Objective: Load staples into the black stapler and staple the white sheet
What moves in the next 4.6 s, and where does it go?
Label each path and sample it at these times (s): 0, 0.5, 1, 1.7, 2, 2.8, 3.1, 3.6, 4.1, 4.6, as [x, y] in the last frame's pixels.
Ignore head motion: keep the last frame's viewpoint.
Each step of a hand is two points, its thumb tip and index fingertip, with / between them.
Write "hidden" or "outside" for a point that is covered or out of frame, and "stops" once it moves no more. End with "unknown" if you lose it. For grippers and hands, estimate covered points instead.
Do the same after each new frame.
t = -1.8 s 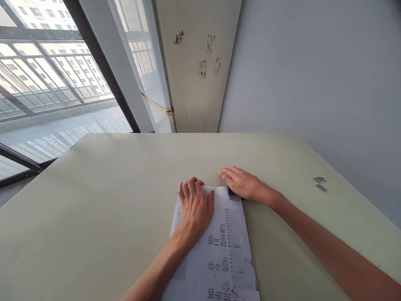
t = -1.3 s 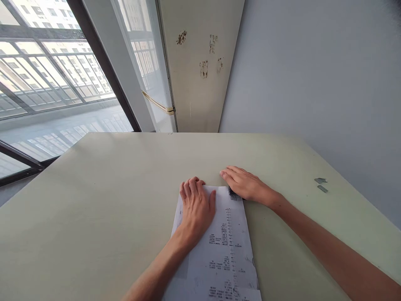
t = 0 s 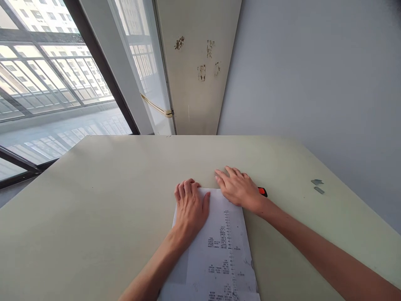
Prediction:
black stapler with orange button: [252, 192] [243, 192] [248, 190] [234, 190] [234, 190] [232, 189] [231, 189] [232, 189] [231, 190] [229, 204]
white printed sheet: [210, 248] [198, 242] [201, 230] [285, 219] [303, 227] [305, 212] stops
left hand: [206, 193]/[203, 188] [191, 182]/[187, 185] [185, 173]/[181, 177] [208, 185]/[206, 184] [232, 196]/[232, 180] [216, 194]/[215, 181] [215, 196]/[214, 185] [213, 187]/[208, 175] [196, 169]/[206, 176] [198, 174]/[212, 176]
right hand: [219, 177]/[216, 174] [249, 179]/[240, 184] [254, 193]/[250, 190] [290, 174]/[287, 180] [304, 179]/[306, 174] [269, 180]/[264, 172] [251, 178]/[243, 180] [248, 180]/[241, 184] [236, 193]/[234, 188] [238, 197]/[228, 206]

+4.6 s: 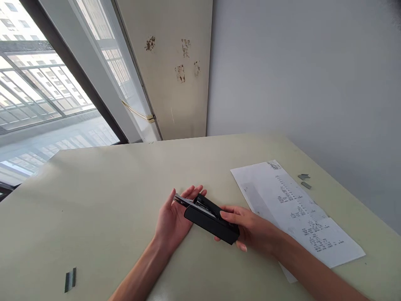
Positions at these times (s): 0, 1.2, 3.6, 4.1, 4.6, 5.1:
black stapler with orange button: [211, 220] [221, 196] [225, 196] [224, 196] [223, 204] [222, 208]
short staple strip: hidden [199, 219] [259, 180] stops
long staple strip: [70, 279] [70, 279] [70, 279] [100, 255] [130, 231] [161, 206]
left hand: [179, 187]/[194, 188] [194, 196]/[213, 203] unknown
right hand: [219, 212]/[212, 221] [227, 210]/[223, 199] [228, 204]/[227, 199] [228, 204]/[227, 199] [227, 210]/[223, 203] [227, 215]/[222, 208]

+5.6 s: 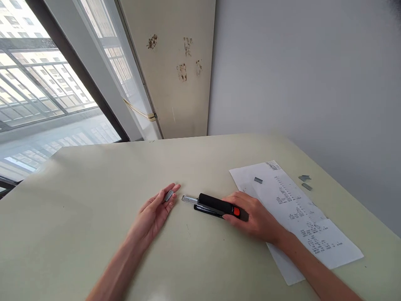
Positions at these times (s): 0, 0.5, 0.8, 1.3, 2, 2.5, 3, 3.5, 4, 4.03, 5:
black stapler with orange button: [221, 207] [221, 213] stops
long staple strip: [169, 196] [182, 202] [185, 211] [190, 212] [184, 208] [181, 200] [184, 205] [189, 215] [190, 216] [190, 216] [192, 221]
left hand: [166, 193]/[173, 185] [183, 210]/[185, 185] [186, 219]/[193, 192] [188, 219]/[201, 197] [183, 202]/[185, 208] [180, 201]/[181, 204] [183, 207]/[187, 204] [190, 220]/[193, 216] [190, 221]/[192, 218] [190, 221]/[192, 218] [188, 227]/[189, 226]
right hand: [225, 216]/[220, 207] [227, 220]/[220, 211] [228, 221]/[221, 210] stops

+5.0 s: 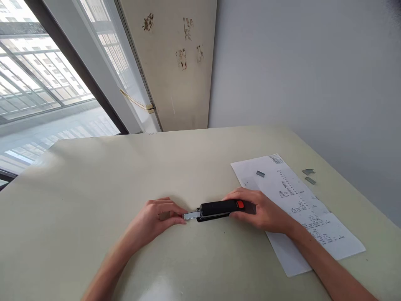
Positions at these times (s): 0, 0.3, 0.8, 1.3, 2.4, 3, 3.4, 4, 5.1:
black stapler with orange button: [224, 208] [222, 215] [216, 227] [209, 208] [191, 197] [194, 199] [205, 208] [202, 210] [220, 187]
long staple strip: [191, 216] [196, 226] hidden hidden hidden hidden hidden [172, 219] hidden
left hand: [188, 220]/[189, 219] [199, 235]/[194, 228] [204, 241]/[194, 227] [194, 216]/[192, 193] [190, 203]/[181, 185] [191, 205]/[186, 192] [202, 216]/[196, 203] [155, 184]/[176, 184] [174, 193]/[178, 191]
right hand: [231, 216]/[223, 205] [230, 221]/[223, 212] [223, 231]/[216, 221] [227, 199]/[214, 198] [223, 207]/[214, 192] [222, 203]/[215, 191] [225, 196]/[215, 197] [218, 204]/[211, 203] [226, 196]/[227, 194]

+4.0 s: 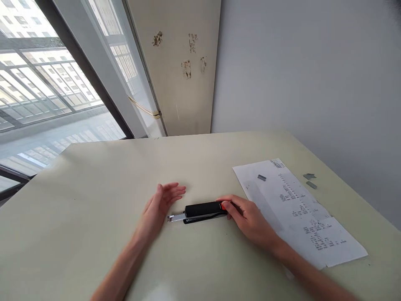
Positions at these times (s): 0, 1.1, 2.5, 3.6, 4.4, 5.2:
black stapler with orange button: [206, 211] [223, 189] [217, 200] [196, 182] [156, 146] [156, 146]
white printed sheet: [294, 214] [294, 214] [294, 214] [294, 214] [294, 214] [277, 212]
short staple strip: [262, 177] [262, 177] [262, 177] [262, 177] [262, 177] [252, 176]
long staple strip: [178, 217] hidden [285, 194] [280, 192] [271, 187] [265, 190]
left hand: [162, 185]/[181, 186] [179, 193]/[183, 192] [237, 234]/[244, 240] [188, 186]/[183, 172] [150, 157]/[140, 146] [167, 184]/[169, 185]
right hand: [221, 204]/[215, 204] [228, 197]/[229, 196] [280, 204]/[275, 192] [276, 197]/[269, 190] [258, 208]/[251, 209] [289, 191]/[288, 199]

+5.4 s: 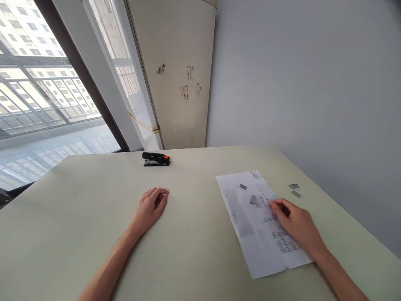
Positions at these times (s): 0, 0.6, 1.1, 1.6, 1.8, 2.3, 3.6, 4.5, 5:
black stapler with orange button: [156, 159] [156, 159] [156, 159] [156, 159] [156, 159] [156, 159] [164, 152] [234, 211] [232, 213]
white printed sheet: [262, 221] [157, 226] [126, 231] [127, 228] [132, 226] [130, 228] [133, 222] stops
short staple strip: [243, 186] [167, 189] [132, 192] [135, 189] [140, 188] [140, 190] [143, 186] stops
long staple strip: [253, 199] [160, 204] [131, 207] [133, 205] [138, 204] [138, 205] [139, 202] stops
left hand: [168, 195]/[169, 196] [142, 233]/[143, 205] [113, 193]/[111, 189] [110, 192]/[112, 189] [121, 192]/[121, 188] [115, 192]/[116, 190] [169, 155]/[167, 152] [234, 217]/[230, 207] [214, 223]/[216, 213]
right hand: [268, 203]/[270, 210] [239, 207]/[234, 212] [231, 202]/[228, 205] [231, 201]/[228, 207] [231, 201]/[229, 206] [232, 202]/[229, 206] [232, 201]/[228, 206] [244, 188]/[239, 193] [244, 191]/[237, 196]

